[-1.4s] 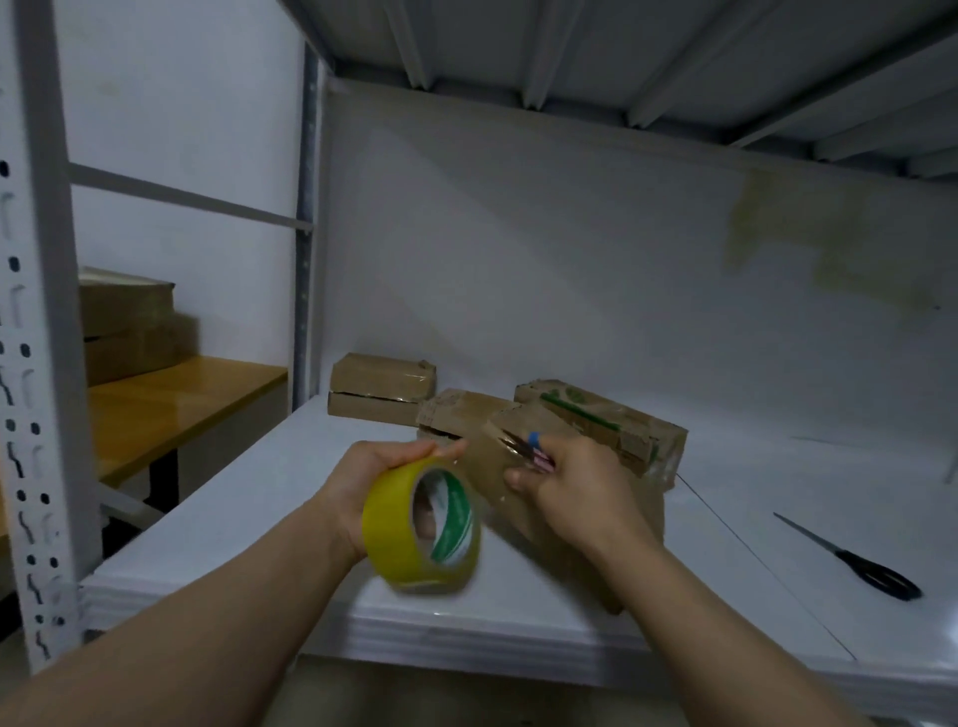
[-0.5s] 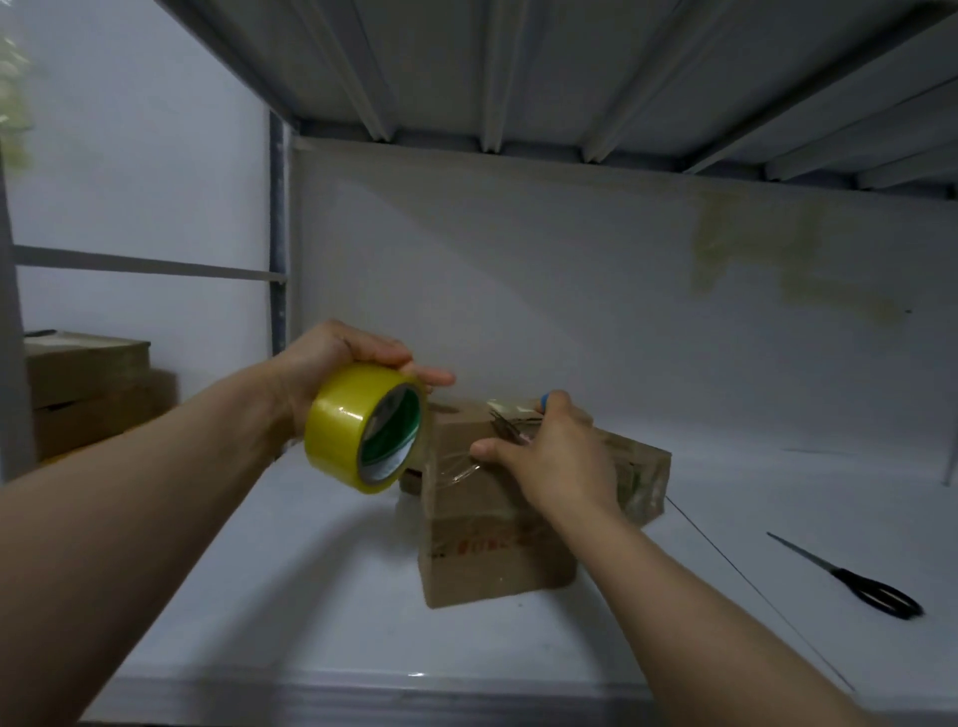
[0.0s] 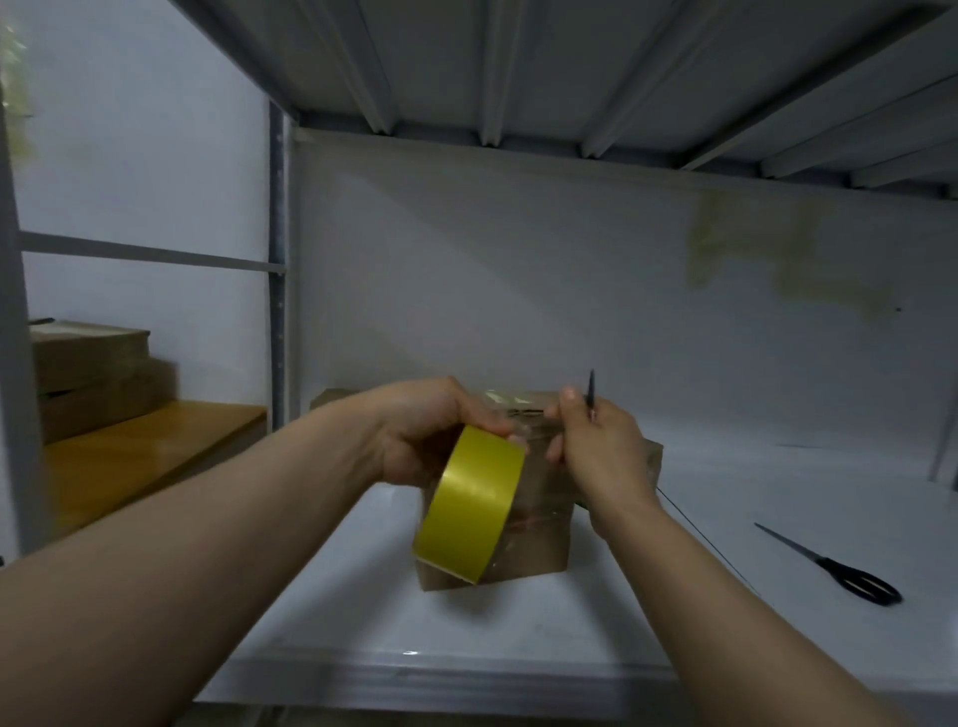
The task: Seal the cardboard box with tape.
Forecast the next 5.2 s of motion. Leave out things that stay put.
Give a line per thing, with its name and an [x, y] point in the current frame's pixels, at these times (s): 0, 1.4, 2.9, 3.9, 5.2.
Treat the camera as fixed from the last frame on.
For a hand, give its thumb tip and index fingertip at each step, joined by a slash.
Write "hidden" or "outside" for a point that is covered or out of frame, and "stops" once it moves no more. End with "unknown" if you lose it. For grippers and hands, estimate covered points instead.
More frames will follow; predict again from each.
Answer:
yellow tape roll: [470, 504] [576, 530] [537, 560] [533, 562] [434, 498]
flat cardboard box with red print: [516, 502] [501, 486] [512, 483] [509, 492] [419, 569]
small pink thread snips: [591, 394] [595, 451] [550, 492] [555, 493] [488, 475]
left hand: [514, 439]/[526, 447] [533, 343]/[490, 347] [545, 366]/[514, 401] [505, 430]/[549, 408] [391, 484]/[393, 495]
right hand: [573, 385]/[552, 423] [552, 445]/[586, 482] [514, 497]/[550, 530] [518, 492]/[545, 527] [455, 454]/[446, 482]

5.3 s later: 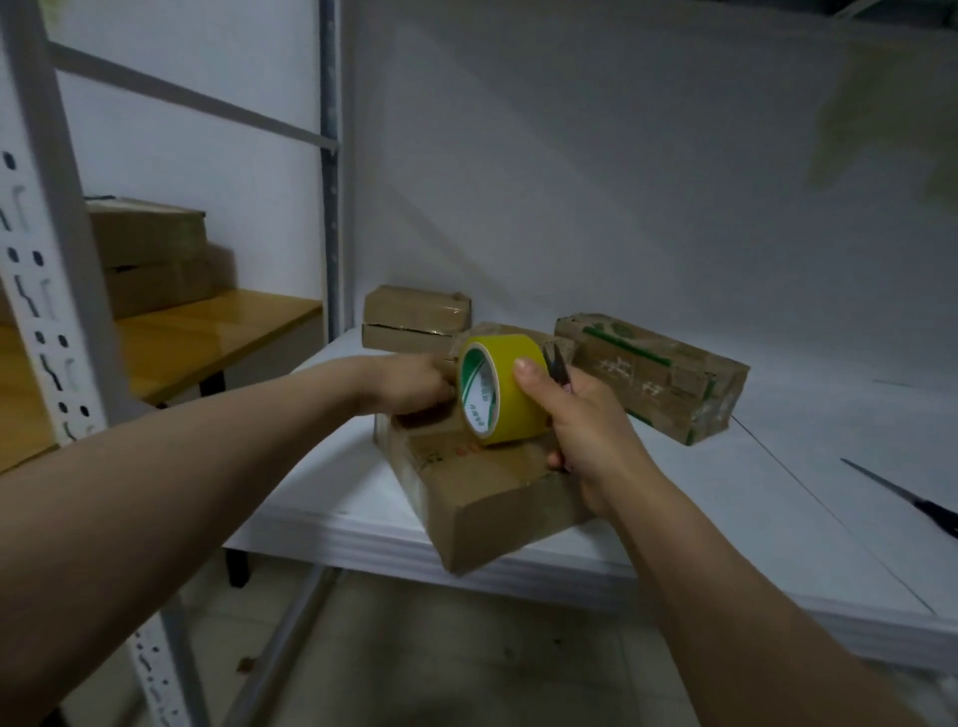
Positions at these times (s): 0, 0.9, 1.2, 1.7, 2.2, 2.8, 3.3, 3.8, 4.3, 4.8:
yellow tape roll: [503, 388] [606, 573] [588, 591] [561, 605] [566, 254] [524, 238] [574, 286] [507, 379] [510, 370] [557, 423]
flat cardboard box with red print: [482, 465] [489, 472] [500, 477] [517, 480] [528, 422] [493, 407] [528, 411] [502, 502] [504, 502] [526, 507]
small pink thread snips: [558, 367] [636, 476] [670, 580] [653, 605] [674, 276] [596, 231] [665, 268] [570, 426] [549, 407] [624, 417]
left hand: [456, 395]/[473, 400] [465, 432]/[479, 381] [466, 417]/[484, 391] [518, 548]/[546, 436] [497, 344]/[514, 349] [511, 353]/[506, 271] [508, 291]/[501, 287] [477, 398]/[474, 339] [500, 446]/[464, 345] [481, 454]/[501, 399]
right hand: [517, 352]/[511, 373] [581, 484]/[622, 515] [573, 510]/[617, 542] [561, 513]/[593, 565] [606, 162]/[571, 205] [530, 185]/[544, 215] [600, 200]/[599, 233] [533, 320]/[532, 354] [533, 323]/[530, 349] [543, 361]/[559, 373]

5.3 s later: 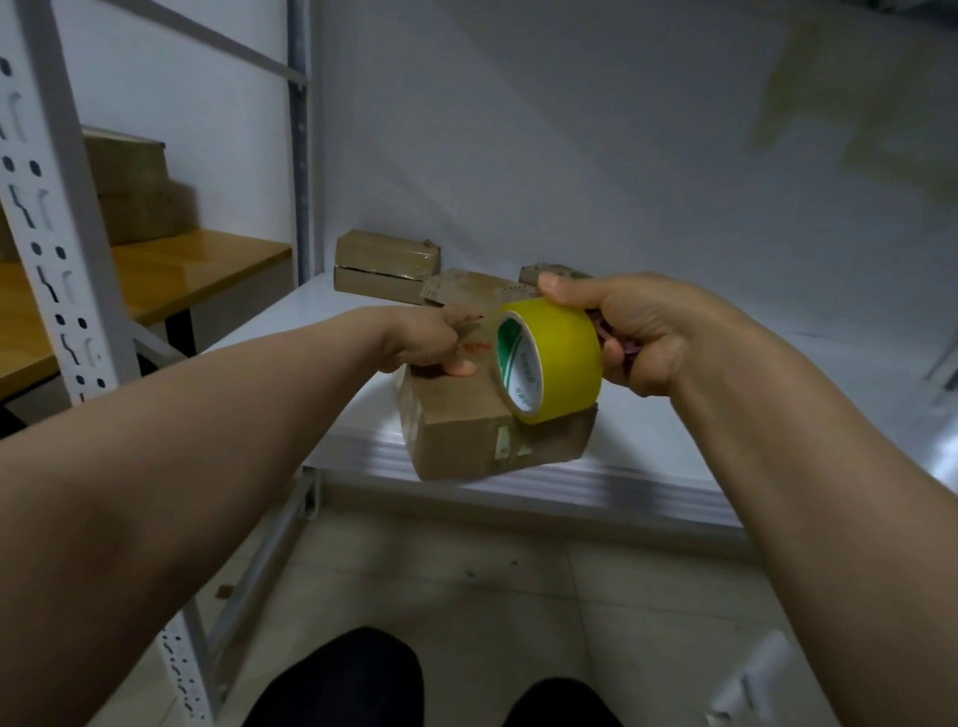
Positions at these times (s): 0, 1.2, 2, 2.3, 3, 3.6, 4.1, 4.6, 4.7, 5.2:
yellow tape roll: [548, 360] [532, 504] [489, 408] [489, 410] [498, 471] [495, 485] [494, 486] [492, 488] stops
flat cardboard box with red print: [486, 408] [500, 396] [521, 364] [532, 381] [515, 368] stops
small pink thread snips: [614, 337] [596, 524] [538, 371] [522, 328] [525, 333] [525, 332] [570, 378] [537, 396] [536, 396] [551, 347]
left hand: [465, 380]/[476, 331] [513, 432]/[496, 364] [465, 329]/[464, 342] [531, 362]/[524, 376] [492, 432]/[482, 424] [511, 426]/[516, 414] [508, 399]/[515, 409] [511, 419]/[515, 416] [510, 419]/[514, 415] [515, 425]/[515, 415]
right hand: [528, 282]/[546, 306] [527, 435]/[552, 458] [557, 291]/[548, 326] [500, 336]/[501, 349] [493, 355]/[511, 362] [495, 357]/[513, 362] [559, 396]/[562, 372] [537, 412]/[541, 377] [534, 412]/[539, 379] [532, 359]/[550, 331]

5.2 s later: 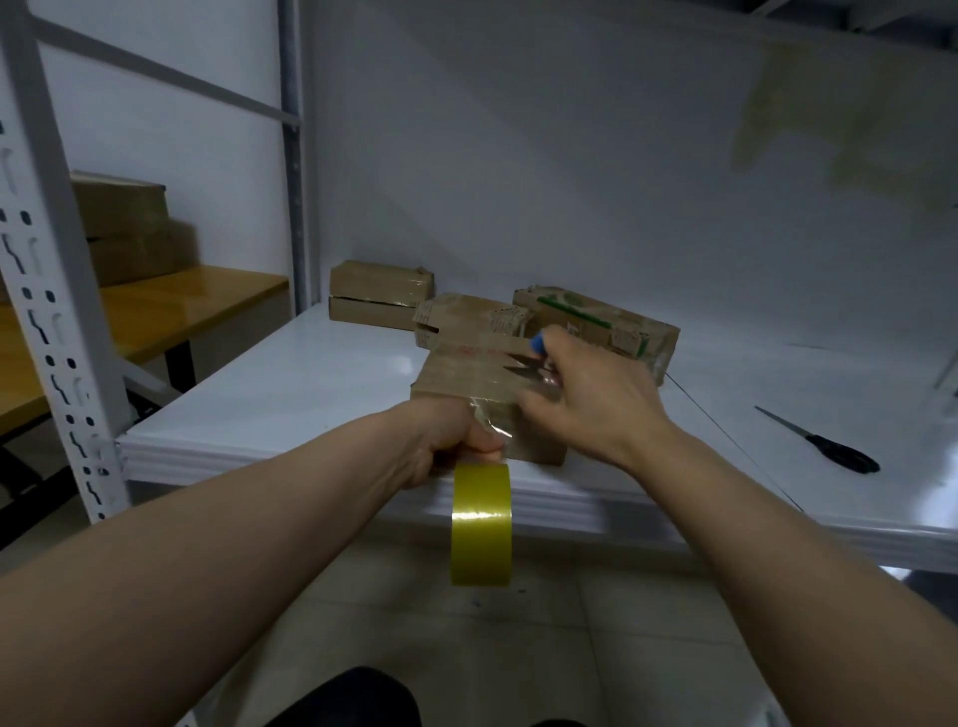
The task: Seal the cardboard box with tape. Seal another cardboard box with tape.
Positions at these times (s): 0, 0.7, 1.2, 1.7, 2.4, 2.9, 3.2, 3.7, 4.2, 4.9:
yellow tape roll: [481, 522] [445, 520] [457, 344] [470, 313] [451, 254] [389, 219] [329, 343] [312, 364] stops
flat cardboard box with red print: [488, 393] [489, 391] [486, 389] [486, 389] [486, 389] [486, 389] [486, 389] [486, 391] [519, 356] [746, 441]
small pink thread snips: [534, 370] [492, 384] [506, 260] [510, 229] [490, 213] [547, 241] [523, 322] [543, 316] [564, 311] [622, 391]
left hand: [502, 450]/[501, 440] [474, 444]/[480, 443] [439, 278]/[469, 261] [452, 268]/[491, 217] [475, 264]/[450, 200] [428, 255]/[404, 157] [339, 328]/[305, 247] [422, 336]/[417, 358] [493, 342]/[483, 344] [513, 390]/[530, 395]
right hand: [515, 383]/[533, 354] [482, 429]/[485, 379] [457, 268]/[464, 273] [465, 258]/[471, 236] [452, 227]/[461, 237] [510, 258]/[508, 281] [503, 317]/[508, 341] [528, 369]/[560, 396] [541, 337]/[561, 333] [646, 398]/[637, 392]

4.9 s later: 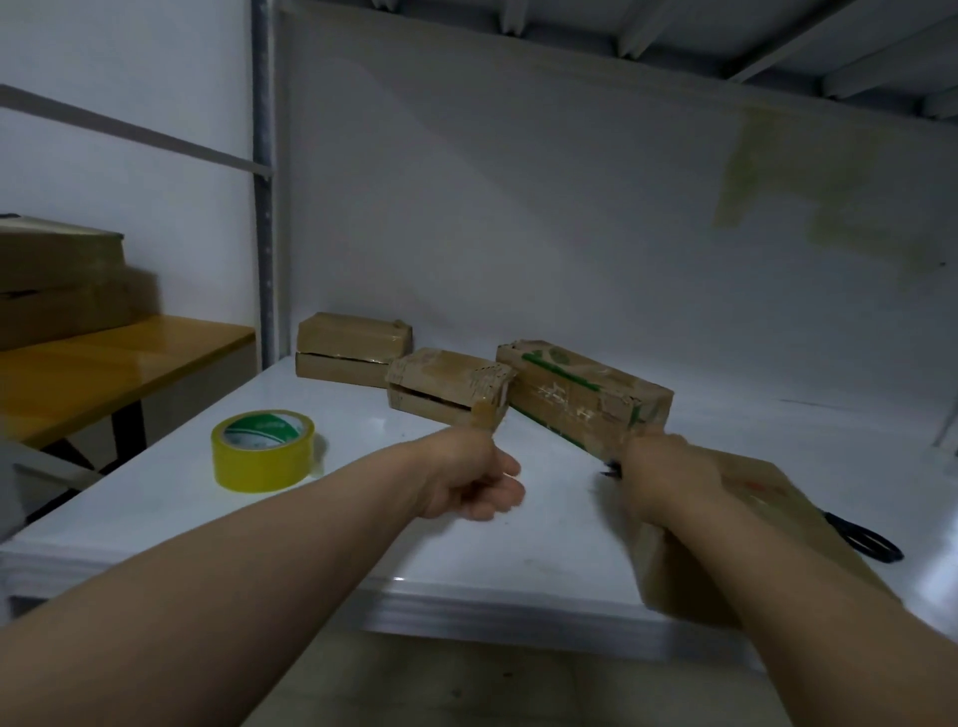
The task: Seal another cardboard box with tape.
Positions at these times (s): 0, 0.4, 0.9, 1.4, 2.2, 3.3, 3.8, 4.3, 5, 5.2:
flat cardboard box with red print: [756, 532] [702, 518] stops
small pink thread snips: [614, 471] [523, 404] [508, 399] [520, 420] [526, 440] [543, 414] [542, 421] [541, 423] [526, 429] [514, 424]
small cardboard box with torn patches: [449, 387] [449, 387] [442, 372] [443, 392] [457, 381] [432, 407] [440, 421] [442, 420] [427, 419] [418, 416]
left hand: [491, 471]/[510, 475] [394, 383]/[361, 377] [385, 335]/[405, 368] [418, 393]/[400, 395] [450, 414]/[413, 373] [389, 382]/[377, 385] [413, 400]/[386, 413] [429, 402]/[406, 389] [389, 392]/[398, 401] [426, 374]/[409, 388]
right hand: [641, 481]/[630, 472] [514, 402]/[512, 403] [491, 390]/[499, 385] [491, 419]/[507, 404] [526, 397]/[518, 400] [520, 429]/[517, 411] [515, 427]/[524, 413] [525, 422]/[528, 412] [486, 440]/[502, 423] [469, 444]/[487, 426]

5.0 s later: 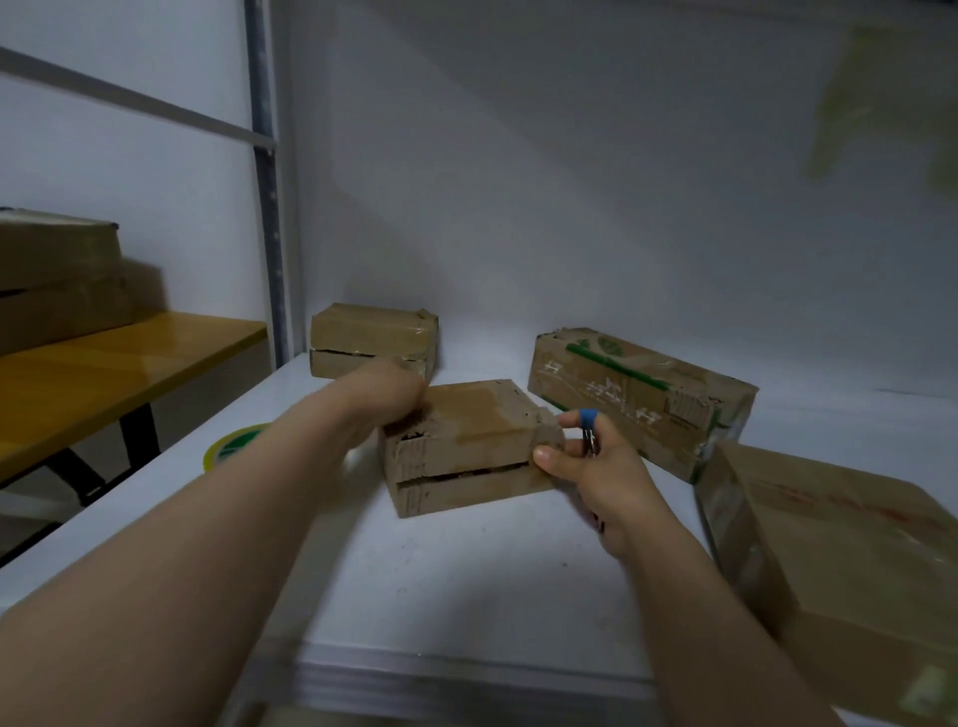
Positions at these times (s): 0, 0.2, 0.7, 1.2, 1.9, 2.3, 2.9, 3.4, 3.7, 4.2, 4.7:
yellow tape roll: [239, 448] [239, 448] [239, 448] [239, 448] [239, 448] [239, 448] [239, 448] [119, 525] [94, 535] [286, 341] [313, 422]
small pink thread snips: [593, 447] [577, 441] [573, 444] [564, 451] [547, 461] [589, 425] [596, 467] [645, 528] [645, 528] [645, 528] hidden
small cardboard box with torn patches: [469, 445] [458, 443] [477, 455] [475, 447] [484, 447] [478, 453] [350, 478] stops
left hand: [416, 397]/[426, 407] [460, 375]/[440, 391] [523, 413]/[512, 422] [538, 370]/[481, 377] [522, 381]/[507, 388] [528, 354]/[523, 355] [413, 381]/[394, 360] [288, 500]/[289, 466] [298, 479]/[291, 434] [415, 396]/[411, 365] [424, 296]/[435, 302]
right hand: [535, 454]/[553, 432] [515, 460]/[535, 436] [510, 464]/[536, 453] [505, 491]/[530, 449] [490, 502]/[505, 465] [546, 405]/[550, 440] [609, 480]/[609, 472] [538, 389]/[526, 372] [393, 438]/[400, 466] [415, 353]/[415, 345] [486, 363]/[464, 353]

